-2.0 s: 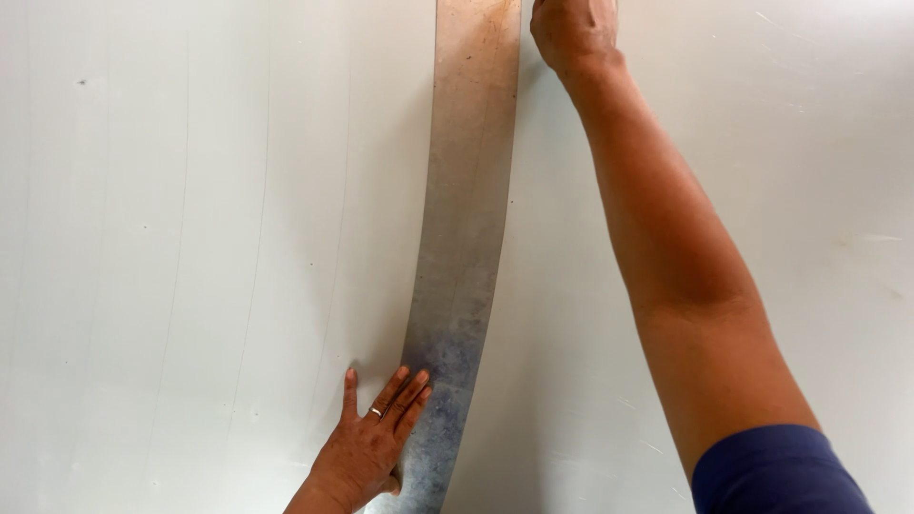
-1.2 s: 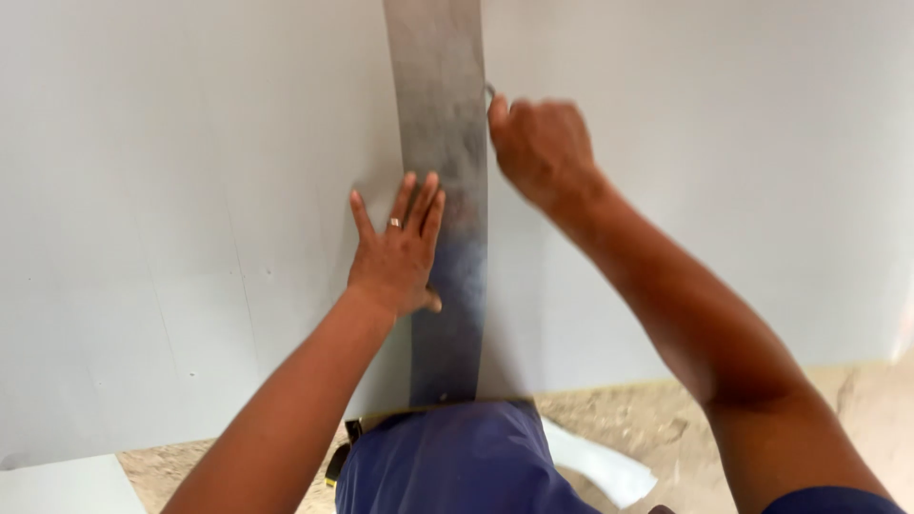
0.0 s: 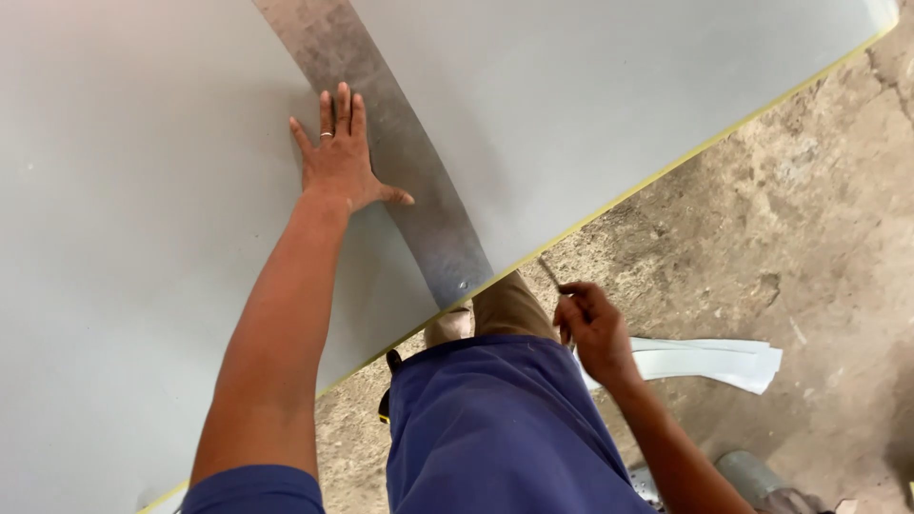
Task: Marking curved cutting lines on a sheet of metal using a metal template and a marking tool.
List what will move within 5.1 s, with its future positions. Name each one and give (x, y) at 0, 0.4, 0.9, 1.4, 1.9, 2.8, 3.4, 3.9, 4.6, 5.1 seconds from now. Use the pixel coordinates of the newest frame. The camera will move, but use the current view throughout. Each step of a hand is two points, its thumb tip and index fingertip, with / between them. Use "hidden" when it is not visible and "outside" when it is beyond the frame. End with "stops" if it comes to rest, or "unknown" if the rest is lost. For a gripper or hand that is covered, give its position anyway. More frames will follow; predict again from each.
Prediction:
curved metal template strip: (364, 100) (456, 36) (478, 59) (474, 60) outside outside (443, 12) (457, 34) (457, 32) outside
thin dark metal scriber: (553, 277) (559, 251) (537, 248) (535, 244) (532, 250) (533, 248) (534, 246) (534, 247) (533, 245) (597, 165)
left hand: (411, 207)/(356, 89) (474, 160)/(424, 45) (465, 135)/(413, 49) (465, 131)/(413, 50) (464, 130)/(405, 51) (466, 127)/(412, 52) (466, 128)/(411, 53) (469, 128)/(413, 51) (466, 129)/(411, 52) (459, 142)/(408, 47)
right hand: (559, 300)/(557, 287) (538, 263)/(533, 266) (505, 260)/(511, 270) (501, 262)/(509, 267) (504, 263)/(508, 271) (506, 263)/(510, 269) (507, 264)/(514, 274) (508, 262)/(513, 273) (506, 265)/(511, 273) (598, 186)/(587, 175)

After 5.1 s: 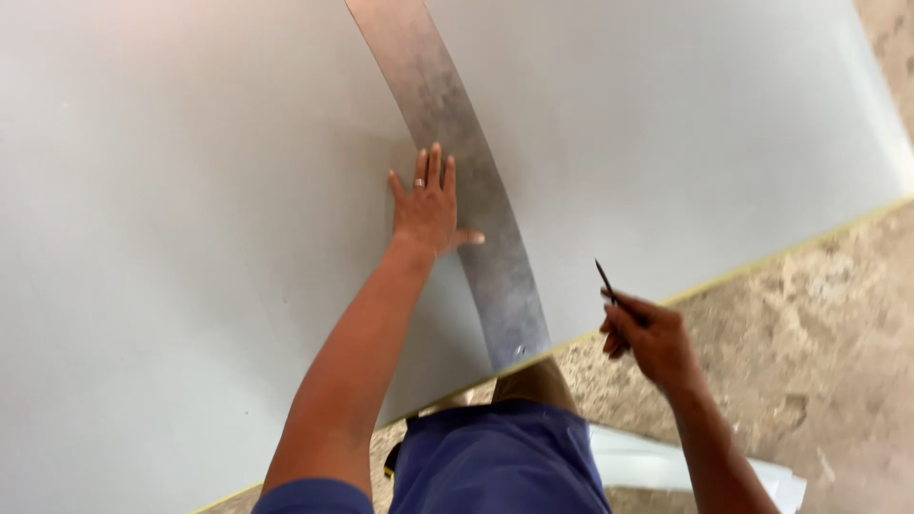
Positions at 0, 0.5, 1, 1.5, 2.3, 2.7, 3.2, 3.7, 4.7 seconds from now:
curved metal template strip: (451, 136) (471, 165) (474, 97) (435, 28) (501, 229) (507, 233) (573, 230) (380, 211) hidden
thin dark metal scriber: (610, 287) (521, 39) outside (518, 112) (562, 345) (571, 370) (705, 404) (362, 359) (264, 372)
left hand: (481, 243)/(447, 156) (453, 386)/(446, 290) (486, 394)/(473, 298) (488, 322)/(462, 228) (498, 270)/(461, 178) (497, 263)/(461, 172) (572, 313)/(555, 235) (230, 462)/(176, 454) outside
right hand: (608, 309)/(599, 294) (525, 45)/(521, 30) outside outside (580, 377)/(572, 348) (586, 401)/(578, 372) (702, 426)/(701, 408) (359, 373)/(374, 363) (257, 385)/(287, 396)

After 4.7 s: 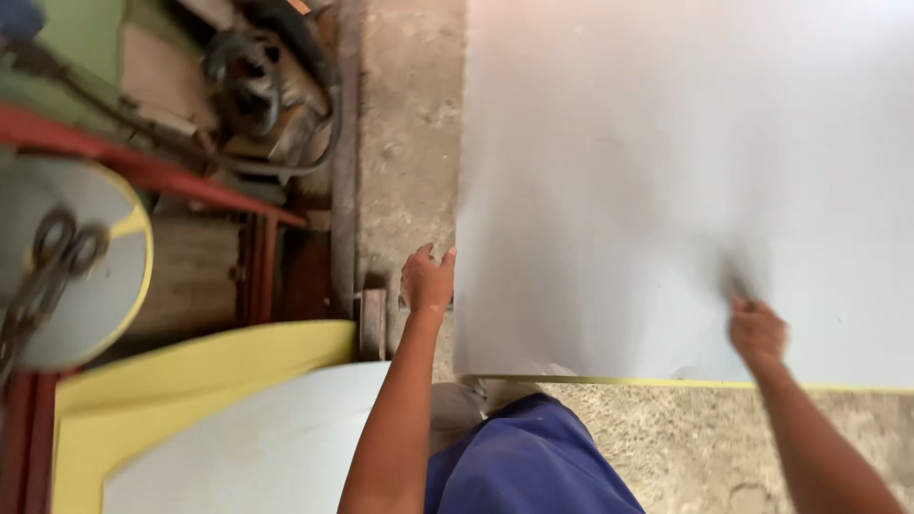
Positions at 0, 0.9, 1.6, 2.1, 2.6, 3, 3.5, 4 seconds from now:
thin dark metal scriber: (740, 290) (510, 367) (471, 285) (472, 273) (484, 249) (439, 256) (393, 249) (609, 381)
large gray metal sheet: (757, 128) (757, 128) (714, 69) (661, 83) (635, 40) (629, 33) (629, 59) (628, 140)
left hand: (455, 253)/(431, 248) (475, 87)/(459, 102) outside/(502, 6) outside/(479, 16) outside outside outside (381, 136)/(380, 154)
right hand: (735, 298)/(741, 323) (503, 359)/(506, 375) (472, 267)/(461, 267) (477, 254)/(462, 251) (488, 229)/(474, 227) (445, 243)/(426, 241) (386, 235)/(358, 240) (594, 370)/(589, 386)

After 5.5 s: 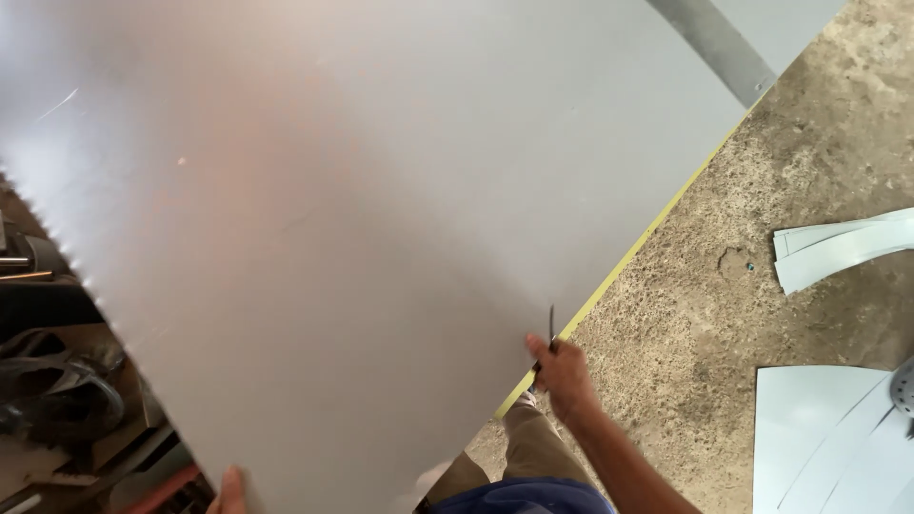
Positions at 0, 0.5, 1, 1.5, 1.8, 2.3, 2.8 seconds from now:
curved metal template strip: (678, 7) (678, 7) (678, 7) (678, 7) (678, 7) outside outside
thin dark metal scriber: (551, 331) (502, 437) (602, 349) (655, 235) (655, 149) (656, 89) (589, 123)
large gray metal sheet: (371, 128) (380, 128) (408, 102) (424, 87) stops
right hand: (533, 338)/(533, 362) (486, 443)/(490, 466) (588, 369)/(595, 382) (645, 249)/(655, 251) (653, 162)/(663, 170) (644, 114)/(670, 84) (594, 125)/(600, 114)

